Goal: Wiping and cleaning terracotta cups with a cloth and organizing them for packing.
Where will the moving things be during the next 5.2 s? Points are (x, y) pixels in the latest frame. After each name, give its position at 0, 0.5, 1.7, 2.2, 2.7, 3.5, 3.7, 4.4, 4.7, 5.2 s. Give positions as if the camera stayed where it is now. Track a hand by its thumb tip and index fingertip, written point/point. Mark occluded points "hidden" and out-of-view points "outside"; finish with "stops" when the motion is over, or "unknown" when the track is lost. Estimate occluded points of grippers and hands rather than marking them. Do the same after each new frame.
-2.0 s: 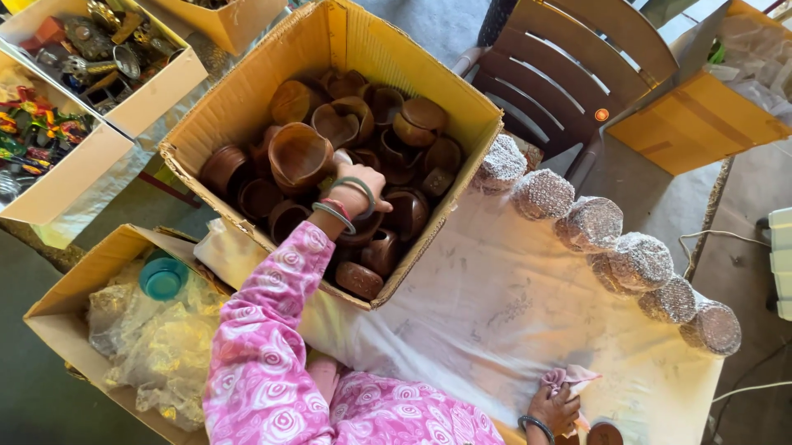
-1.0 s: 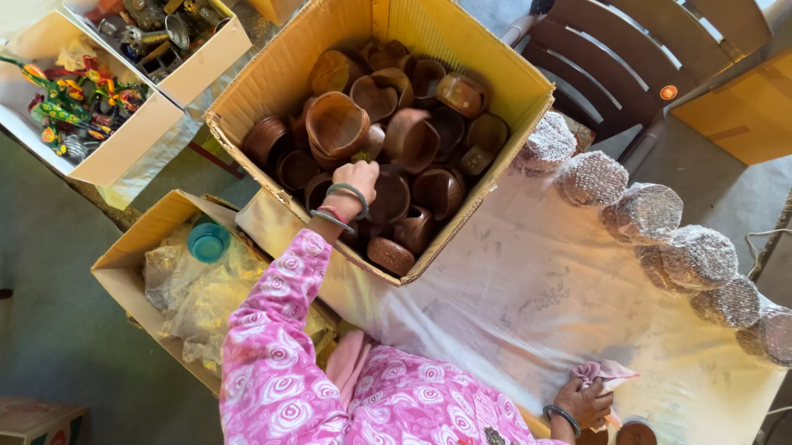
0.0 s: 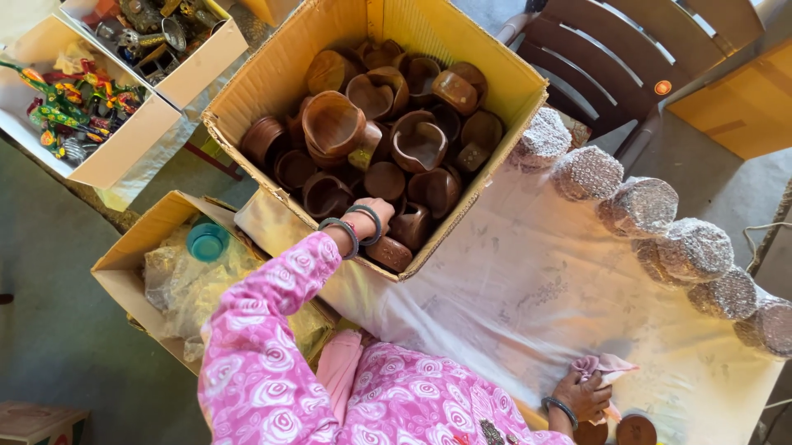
pink cloth: (603, 368) (604, 366) (584, 353) (587, 312) (548, 298) (563, 304) (557, 309) (569, 300) (552, 311) (567, 302)
dark brown terracotta cup: (368, 220) (381, 158) (546, 307) (548, 316) (552, 307) (553, 317) (552, 315) (548, 311) (546, 308) (533, 316)
left hand: (381, 230)/(381, 222) (352, 141)/(363, 139) (522, 320)/(525, 322) (496, 306)/(496, 300) (522, 312)/(513, 290) (549, 322)/(559, 287) (549, 322)/(561, 286) (537, 330)/(558, 290) (532, 327)/(549, 285) (540, 315)/(541, 282)
right hand: (580, 371)/(592, 378) (580, 369)/(594, 371) (571, 364)/(580, 361) (569, 334)/(579, 328) (532, 300)/(532, 300) (537, 325)/(549, 315) (528, 319)/(538, 312) (556, 314)/(571, 303) (548, 313)/(550, 308) (546, 310)/(564, 302)

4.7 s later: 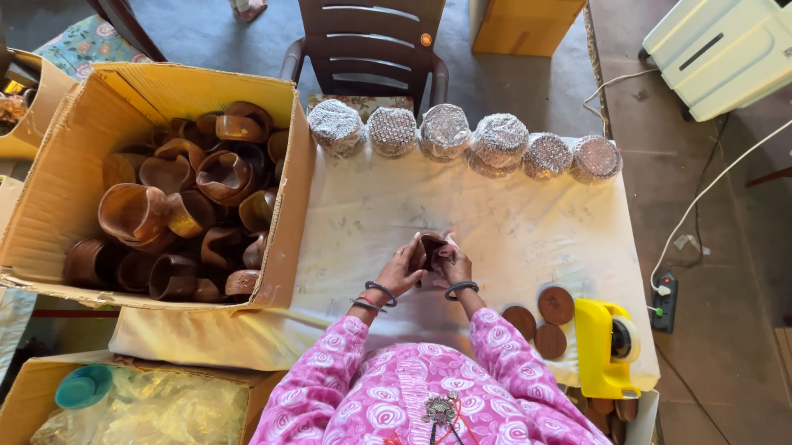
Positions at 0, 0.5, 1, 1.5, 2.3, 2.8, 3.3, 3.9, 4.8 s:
pink cloth: (444, 250) (441, 235) (441, 236) (418, 238) (421, 240) (432, 232) (431, 219) (441, 259) (453, 242)
dark brown terracotta cup: (428, 251) (419, 264) (427, 245) (420, 244) (407, 259) (413, 260) (412, 256) (415, 248) (433, 267)
left hand: (425, 274)/(415, 231) (426, 260)/(414, 233) (433, 248)/(426, 227) (421, 254)/(424, 233) (415, 267)/(394, 230) (418, 280)/(391, 233) (419, 277)/(398, 235) (404, 248)/(396, 235) (427, 269)/(425, 250)
right hand: (442, 253)/(442, 249) (430, 253)/(440, 237) (435, 239)/(431, 231) (420, 261)/(423, 245) (423, 256)/(428, 238) (425, 233)/(423, 233) (426, 228)/(424, 224) (448, 240)/(445, 236) (444, 260)/(453, 246)

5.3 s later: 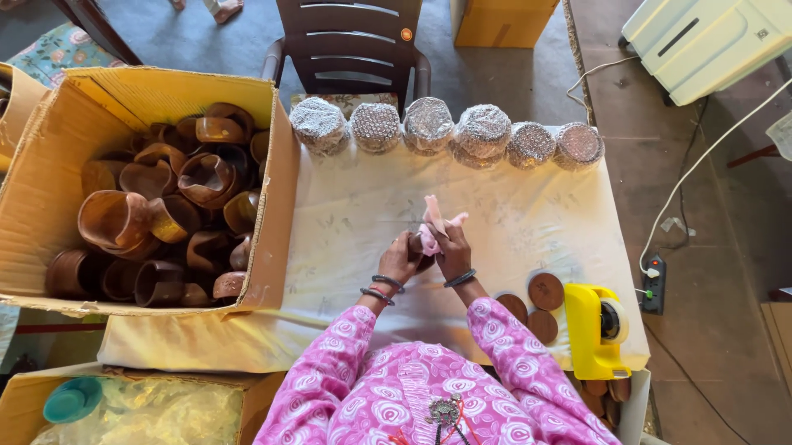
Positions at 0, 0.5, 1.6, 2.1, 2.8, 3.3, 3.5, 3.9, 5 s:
pink cloth: (434, 226) (456, 232) (429, 249) (456, 235) (450, 229) (415, 262) (444, 231) (407, 273) (410, 222)
dark brown terracotta cup: (418, 250) (429, 251) (423, 266) (434, 262) (428, 245) (418, 240) (426, 239) (419, 237) (405, 247)
left hand: (420, 252)/(413, 235) (414, 259)/(414, 251) (419, 270)/(418, 268) (429, 282)/(417, 244) (422, 229)/(413, 222) (421, 230)/(419, 219) (429, 232)/(429, 217) (424, 235)/(426, 215) (408, 256)/(402, 236)
right hand: (436, 243)/(431, 221) (444, 254)/(449, 245) (420, 262)/(430, 242) (450, 237)/(451, 242) (446, 239)/(454, 228) (410, 265)/(403, 253) (422, 246)/(422, 237) (412, 267)/(411, 249) (403, 239)/(408, 222)

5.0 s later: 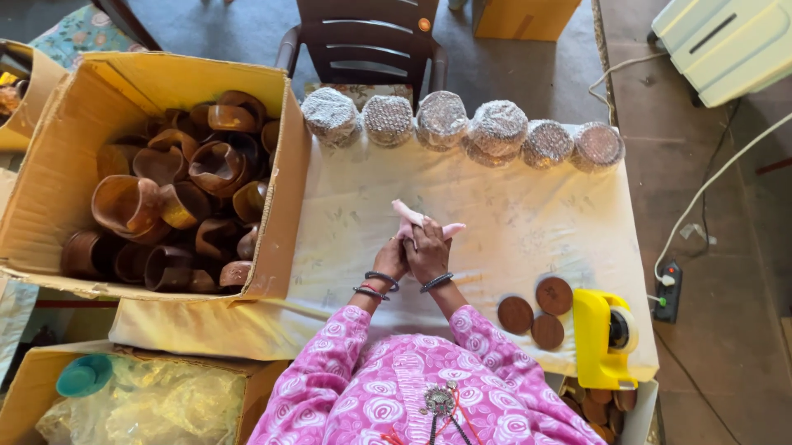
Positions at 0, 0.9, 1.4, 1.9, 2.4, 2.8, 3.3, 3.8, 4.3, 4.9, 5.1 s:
pink cloth: (415, 221) (443, 236) (441, 238) (442, 239) (444, 265) (447, 225) (458, 228) (418, 247) (444, 241) (460, 250) (421, 238)
dark brown terracotta cup: (410, 246) (421, 242) (419, 245) (427, 253) (428, 242) (432, 269) (417, 246) (419, 229) (435, 235) (430, 243) (418, 256)
left hand: (413, 255)/(407, 234) (412, 246)/(404, 238) (411, 247)/(400, 245) (425, 253)/(412, 250) (414, 244)/(400, 243) (442, 256)/(430, 237) (413, 227)/(395, 219) (420, 230)/(405, 208) (435, 251)/(424, 217) (427, 262)/(412, 244) (415, 255)/(413, 248)
right hand: (407, 238)/(413, 221) (444, 223)/(446, 217) (432, 246)/(439, 233) (438, 244)/(440, 232) (439, 251)/(445, 246) (449, 242)/(451, 227) (438, 239)/(456, 219) (411, 254)/(412, 235) (425, 258)/(430, 246) (463, 255)/(456, 250) (418, 253)/(424, 239)

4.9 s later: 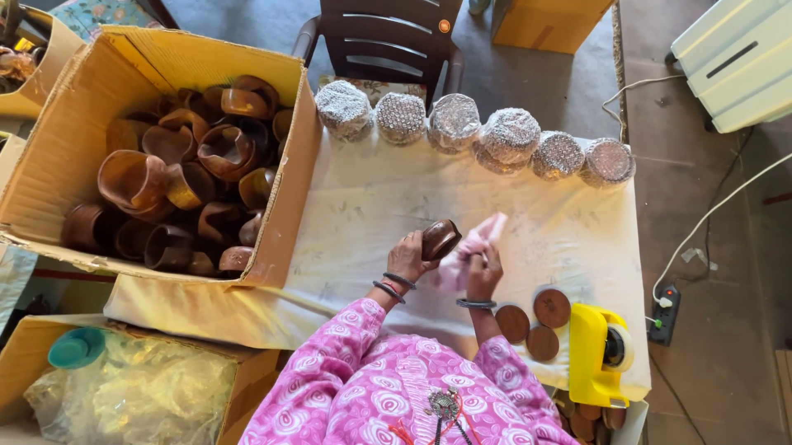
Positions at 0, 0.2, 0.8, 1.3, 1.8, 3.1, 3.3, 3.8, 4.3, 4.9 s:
pink cloth: (469, 250) (432, 234) (453, 221) (476, 244) (450, 232) (475, 238) (450, 220) (451, 222) (442, 241) (432, 264)
dark brown terracotta cup: (439, 240) (425, 252) (430, 257) (436, 239) (433, 246) (429, 241) (429, 229) stops
left hand: (435, 259)/(421, 239) (422, 251)/(421, 244) (432, 273)/(426, 249) (446, 261)/(431, 217) (440, 255)/(425, 233) (437, 234)/(415, 213) (441, 235)/(423, 208) (447, 238)/(446, 215) (450, 242)/(451, 219) (446, 238)/(446, 214)
right hand: (471, 255)/(465, 250) (428, 249)/(434, 235) (449, 219)/(453, 220) (492, 219)/(493, 226) (444, 242)/(446, 230) (460, 233)/(476, 226) (437, 237)/(444, 218) (429, 243)/(435, 225) (423, 252)/(431, 236) (438, 237)/(431, 229)

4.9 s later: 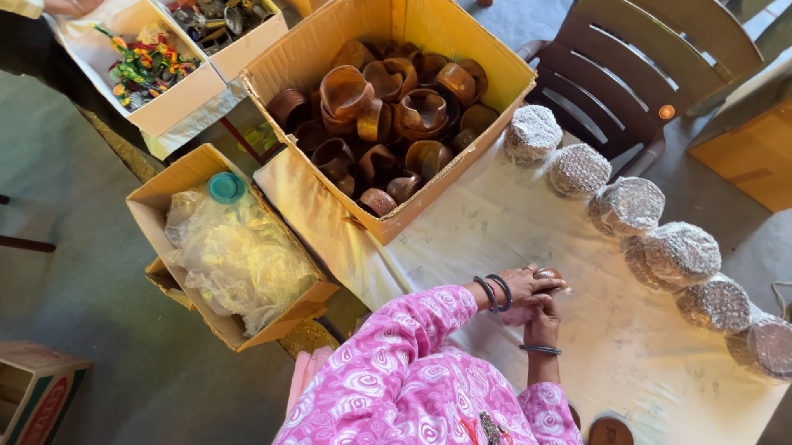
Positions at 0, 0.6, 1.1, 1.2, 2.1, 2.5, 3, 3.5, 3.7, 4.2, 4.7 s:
pink cloth: (520, 315) (540, 315) (560, 316) (546, 284) (566, 292) (560, 304) (584, 282) (578, 290) (575, 306) (568, 308) (545, 305)
dark brown terracotta cup: (546, 282) (542, 294) (533, 290) (518, 289) (542, 308) (535, 314) (552, 296) (546, 307) (555, 305) (554, 297) (553, 290)
left hand: (552, 302)/(565, 282) (544, 312)/(560, 281) (528, 306)/(534, 270) (522, 302)/(529, 273) (538, 330)/(547, 292) (528, 334)/(539, 301) (558, 316)/(563, 280) (539, 324)/(549, 291) (540, 322)/(545, 295) (546, 317)/(558, 287) (525, 303)/(552, 271)
right hand: (542, 296)/(540, 284) (512, 302)/(519, 297) (554, 321)/(554, 315) (538, 304)/(541, 295) (570, 285)/(566, 290) (553, 301)/(559, 302) (570, 286)/(587, 278) (573, 282)/(584, 288) (587, 290)/(588, 295) (573, 297)/(584, 291) (534, 314)/(545, 305)

